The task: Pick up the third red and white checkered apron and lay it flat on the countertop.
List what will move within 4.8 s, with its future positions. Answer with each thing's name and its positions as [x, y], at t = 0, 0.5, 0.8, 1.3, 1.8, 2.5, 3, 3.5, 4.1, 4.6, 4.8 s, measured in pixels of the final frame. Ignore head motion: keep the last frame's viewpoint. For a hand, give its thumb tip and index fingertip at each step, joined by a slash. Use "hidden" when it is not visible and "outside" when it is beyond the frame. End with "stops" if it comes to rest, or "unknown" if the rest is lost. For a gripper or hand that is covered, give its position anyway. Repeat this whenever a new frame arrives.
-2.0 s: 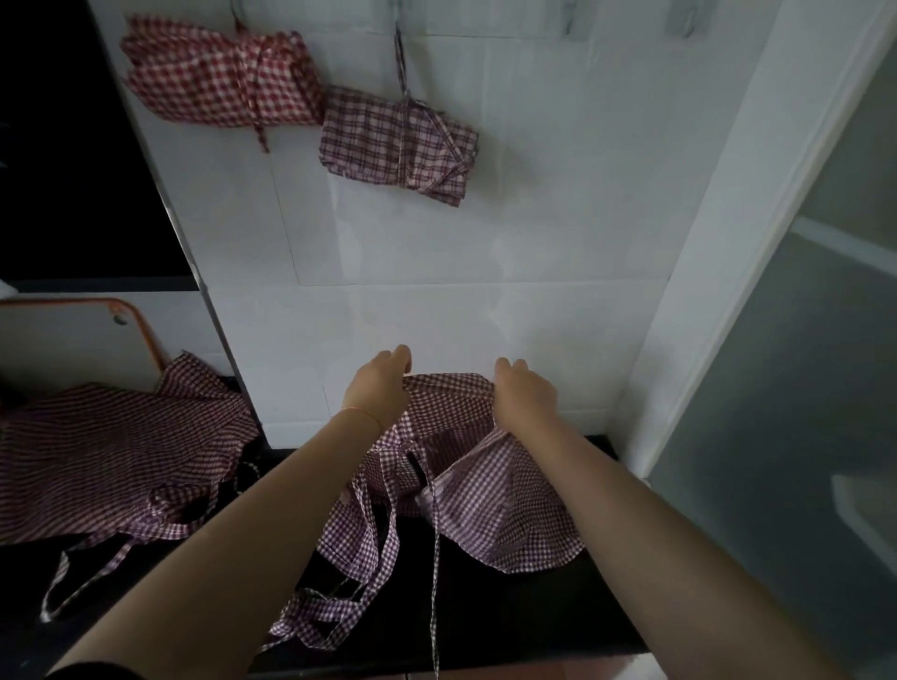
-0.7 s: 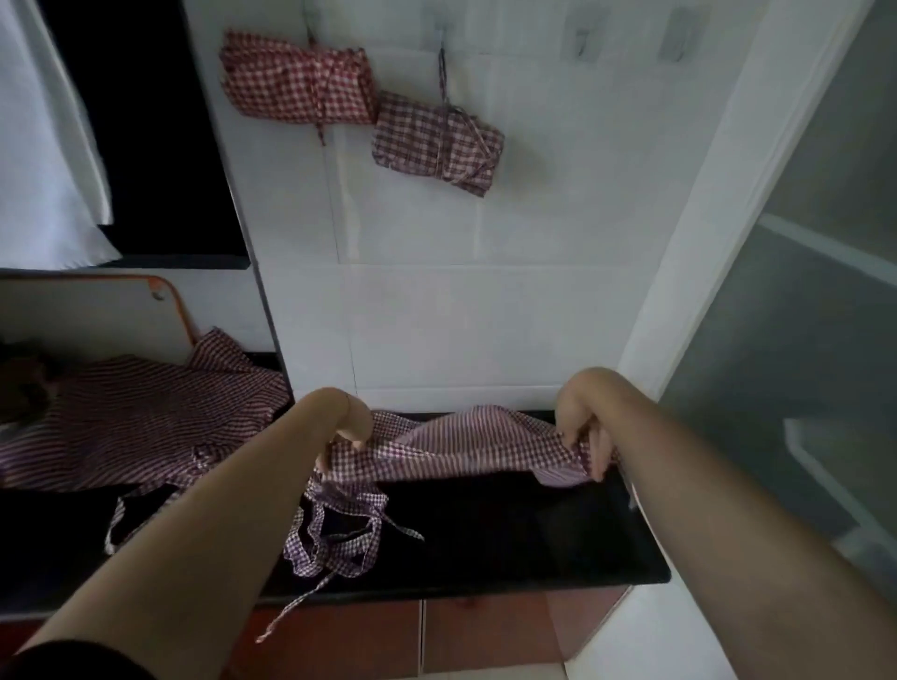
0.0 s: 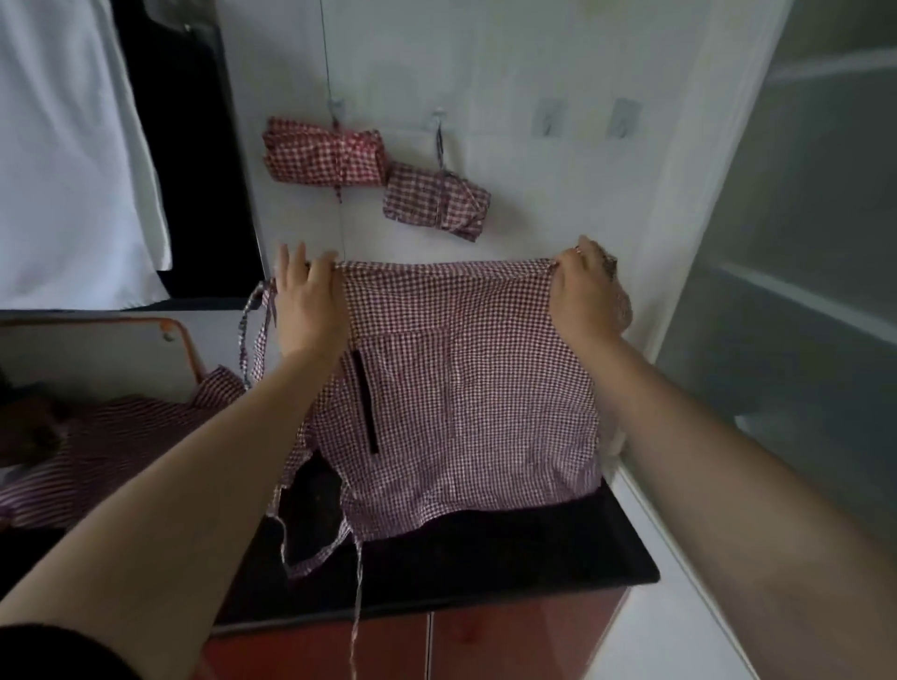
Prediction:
red and white checkered apron: [442, 393] [434, 489] [437, 522] [434, 487] [430, 489] [430, 502] [441, 535] [439, 504] [445, 545] [460, 530] [466, 522]
left hand: [329, 271]/[329, 252] [366, 456]/[342, 463] [380, 496]/[363, 504] [428, 478]/[420, 455] [468, 529]/[436, 497] [441, 516]/[407, 498] [420, 491]/[421, 468] [434, 473]/[423, 470] [461, 506]/[461, 502] [464, 490]/[457, 491] [450, 483]/[442, 487]
right hand: [565, 266]/[565, 267] [550, 458]/[562, 455] [551, 498]/[565, 486] [529, 455]/[541, 447] [548, 506]/[551, 514] [587, 511]/[595, 514] [505, 496]/[504, 477] [515, 456]/[514, 452] [503, 497]/[503, 496] [551, 484]/[547, 476] [552, 449]/[557, 450]

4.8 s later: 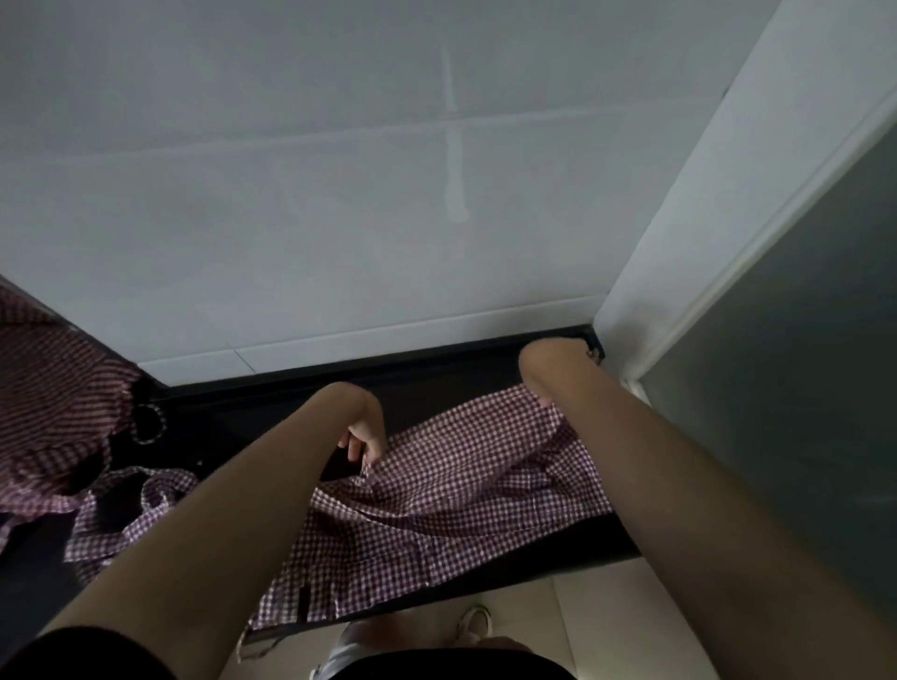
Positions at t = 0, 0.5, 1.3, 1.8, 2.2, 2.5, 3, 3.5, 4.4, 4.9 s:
red and white checkered apron: [399, 516] [397, 468] [403, 493] [347, 493] [364, 501] [368, 510] [367, 505] [375, 501] [368, 501] [364, 507]
left hand: [375, 456]/[365, 459] [391, 449]/[371, 429] [239, 501]/[233, 508] [180, 411]/[181, 391] [293, 454]/[302, 447] [268, 441]/[258, 469] [342, 435]/[355, 413] [343, 426]/[350, 431] [331, 411]/[328, 426] [244, 506]/[238, 505]
right hand: [538, 386]/[546, 380] [479, 455]/[498, 415] [302, 459]/[310, 463] [285, 429]/[284, 430] [345, 413]/[346, 420] [351, 434]/[351, 414] [357, 414]/[359, 420] [372, 396]/[377, 398] [394, 395]/[390, 405] [395, 383]/[402, 369]

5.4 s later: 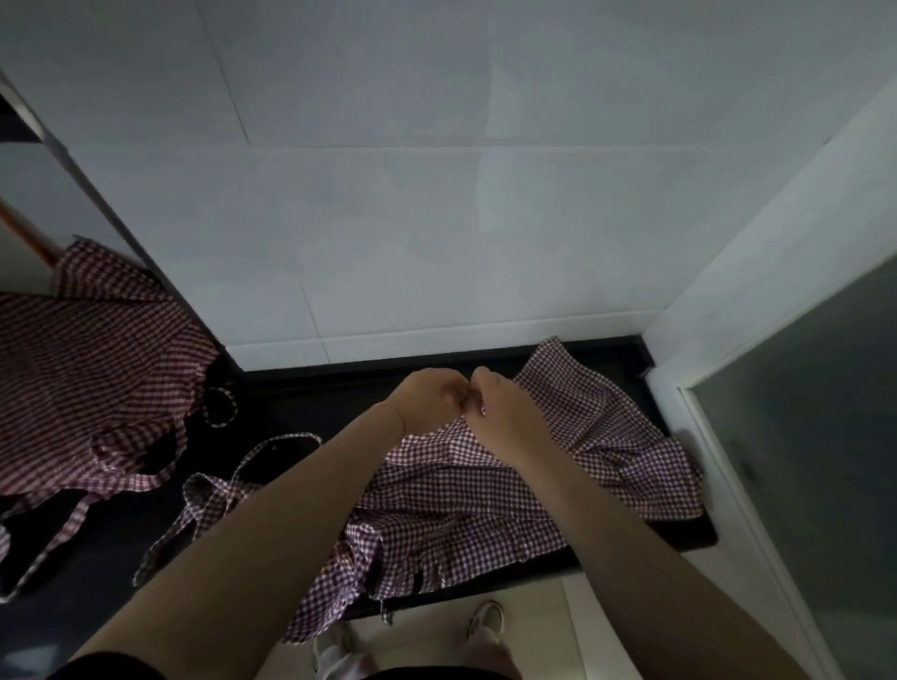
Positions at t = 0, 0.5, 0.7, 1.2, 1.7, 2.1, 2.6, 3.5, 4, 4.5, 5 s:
red and white checkered apron: [455, 498] [463, 500] [464, 500] [447, 507] [430, 458] [445, 470] [452, 480] [451, 476] [423, 497] [441, 525] [451, 478]
left hand: [458, 400]/[473, 398] [450, 417]/[467, 423] [427, 440]/[430, 435] [326, 439]/[326, 445] [392, 418]/[392, 396] [420, 453]/[401, 428] [445, 427]/[418, 392] [438, 497]/[411, 472] [414, 557]/[411, 543] [412, 468]/[413, 483] [422, 376]/[416, 379]
right hand: [468, 398]/[474, 399] [481, 403]/[484, 402] [482, 398]/[483, 399] [497, 450]/[501, 432] [513, 355]/[522, 332] [551, 434]/[565, 425] [558, 409]/[570, 377] [463, 502]/[471, 483] [500, 565]/[500, 545] [594, 516]/[595, 511] [636, 384]/[633, 386]

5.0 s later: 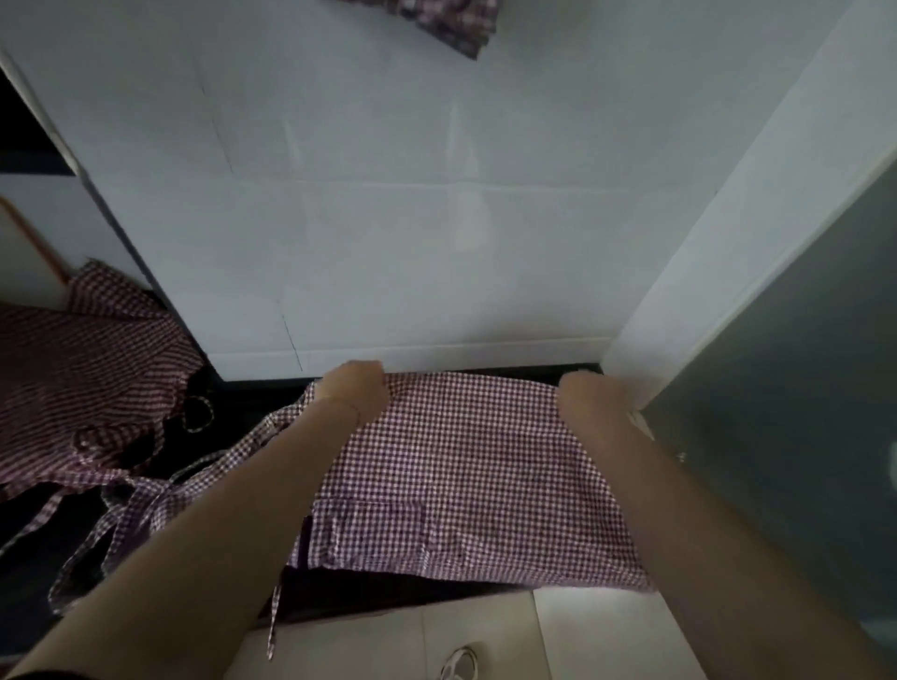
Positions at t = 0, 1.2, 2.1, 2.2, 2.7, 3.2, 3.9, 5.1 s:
red and white checkered apron: [399, 477] [405, 506] [401, 498] [401, 497] [404, 502] [413, 499] [441, 475] [374, 469]
left hand: [377, 380]/[373, 385] [407, 434]/[410, 413] [412, 405]/[401, 407] [407, 410]/[401, 403] [457, 435]/[445, 402] [466, 444]/[447, 402] [398, 423]/[400, 411] [222, 454]/[226, 455]
right hand: [572, 394]/[572, 398] [497, 420]/[496, 412] [520, 409]/[528, 420] [526, 405]/[530, 411] [543, 403]/[548, 397] [567, 412]/[573, 422] [482, 421]/[501, 408] [309, 501]/[299, 486]

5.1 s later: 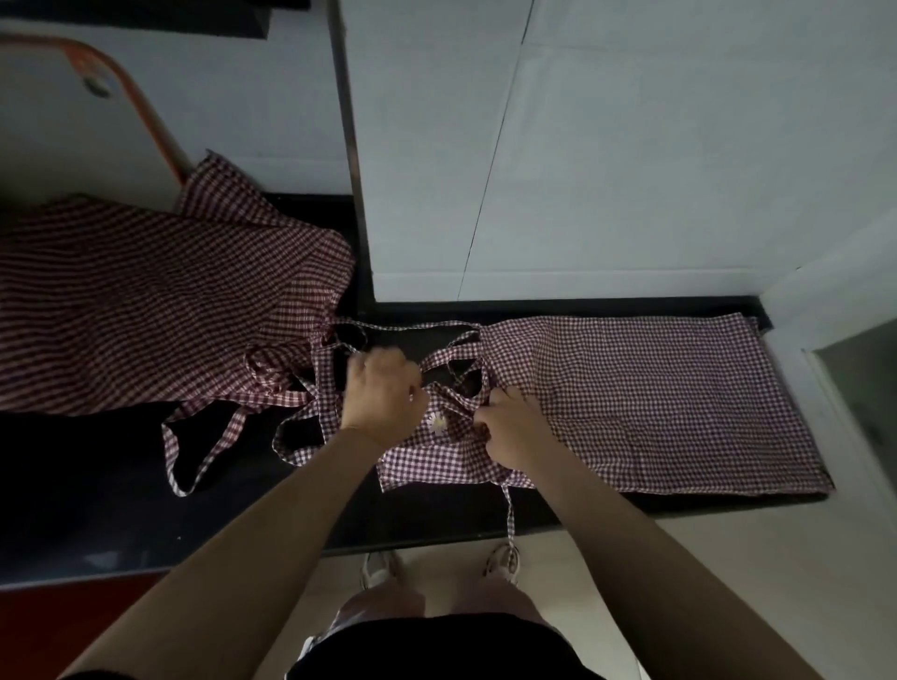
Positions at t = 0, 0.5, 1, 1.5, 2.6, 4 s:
left hand: [423, 386]/[414, 385] [403, 405]/[388, 413] [417, 425]/[399, 423] [445, 408]/[437, 421] [413, 406]/[416, 400] [372, 480]/[366, 481]
right hand: [492, 432]/[474, 416] [546, 415]/[559, 395] [546, 439]/[561, 407] [494, 395]/[487, 376] [555, 428]/[566, 387] [386, 483]/[390, 481]

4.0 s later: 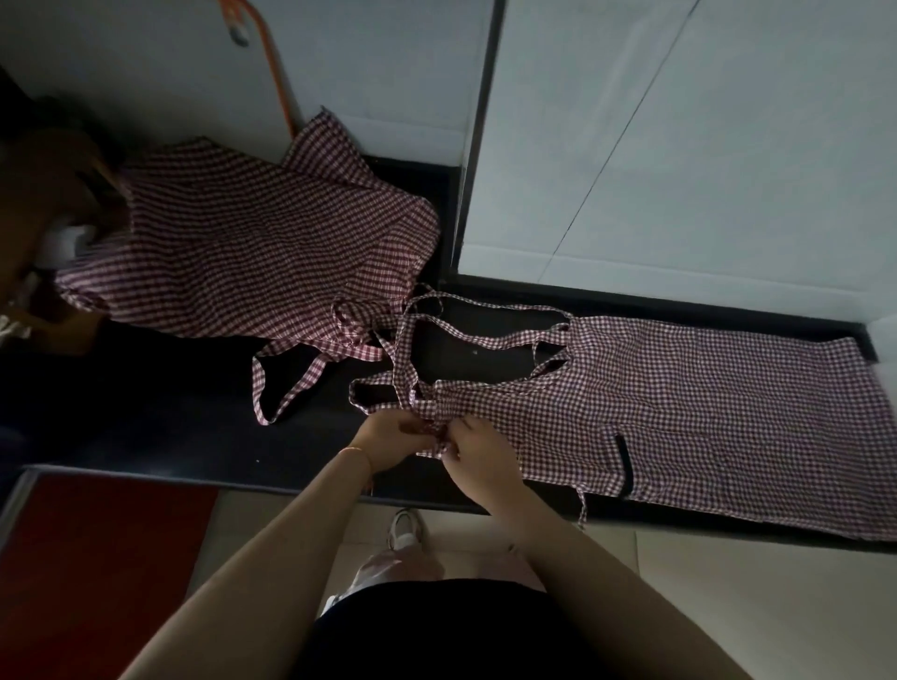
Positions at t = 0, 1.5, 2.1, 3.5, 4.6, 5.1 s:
left hand: [436, 441]/[430, 441] [395, 398]/[359, 386] [386, 374]/[387, 378] [508, 410]/[516, 395] [563, 334]/[557, 332] [528, 334]/[517, 327]
right hand: [449, 447]/[452, 446] [448, 403]/[448, 401] [440, 393]/[429, 404] [559, 392]/[569, 368] [582, 333]/[570, 344] [532, 323]/[539, 323]

